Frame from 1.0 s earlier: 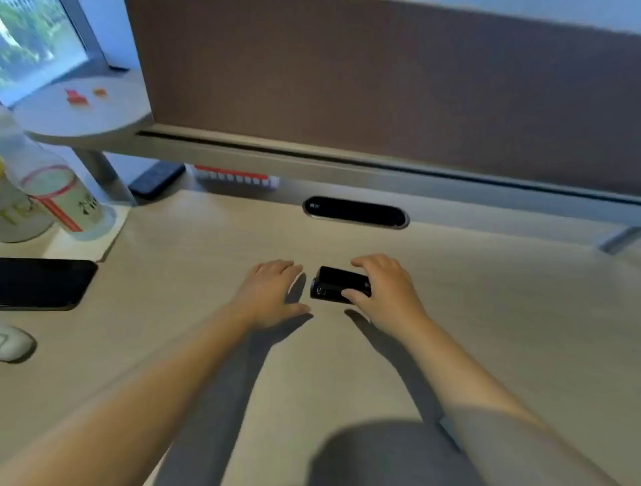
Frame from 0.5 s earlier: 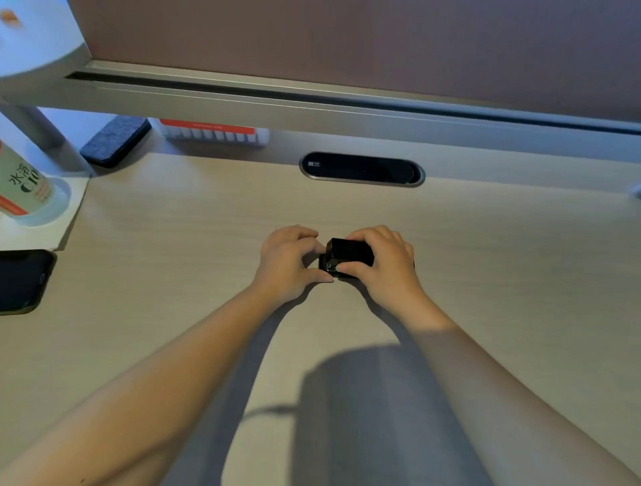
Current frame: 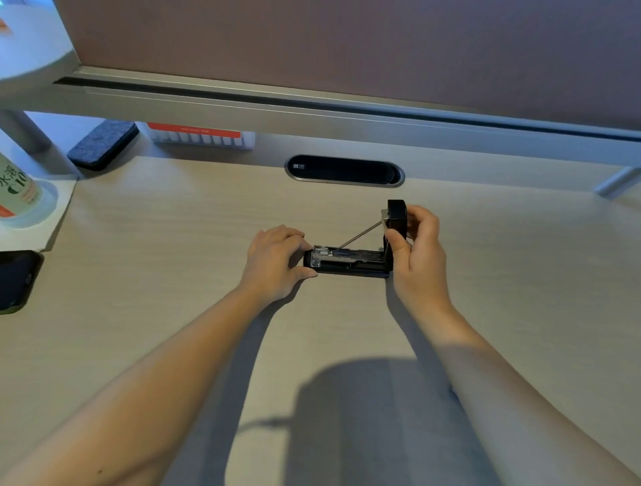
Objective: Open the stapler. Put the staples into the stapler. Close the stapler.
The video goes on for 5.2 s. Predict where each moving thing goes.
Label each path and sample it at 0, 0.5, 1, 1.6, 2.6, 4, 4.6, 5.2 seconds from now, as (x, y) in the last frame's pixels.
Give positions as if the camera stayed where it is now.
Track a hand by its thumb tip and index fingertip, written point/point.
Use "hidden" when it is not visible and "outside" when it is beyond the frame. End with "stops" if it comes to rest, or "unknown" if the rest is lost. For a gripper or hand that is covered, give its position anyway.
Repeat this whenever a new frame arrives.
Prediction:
black stapler: (356, 259) (373, 262) (393, 281) (402, 329) outside outside outside (366, 483)
silver strip of staples: (464, 399) (464, 399) (464, 399) (457, 397) (363, 461) (334, 432) (334, 432) hidden
left hand: (316, 270)/(308, 248) (315, 271)/(308, 251) (333, 291)/(325, 273) (340, 334)/(330, 311) outside/(330, 441) (312, 468)/(308, 423) (318, 472)/(312, 425) (321, 464)/(316, 422)
right hand: (388, 225)/(395, 202) (461, 251)/(471, 232) (430, 342)/(458, 305) (458, 401)/(456, 394) outside/(368, 478) outside/(439, 444) outside/(529, 485) (351, 483)/(346, 438)

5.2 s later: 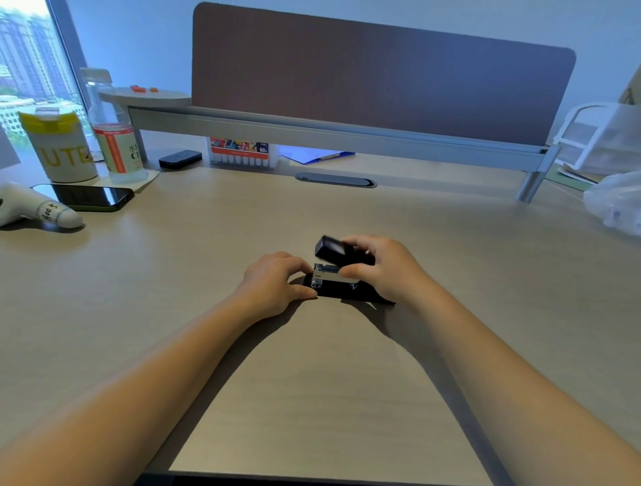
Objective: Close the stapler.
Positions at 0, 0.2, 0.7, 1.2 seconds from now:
left hand: (316, 287)/(313, 268) (317, 286)/(313, 268) (331, 253)/(313, 284) (332, 266)/(317, 278)
right hand: (336, 264)/(332, 238) (337, 267)/(334, 236) (364, 290)/(375, 255) (372, 296)/(382, 267)

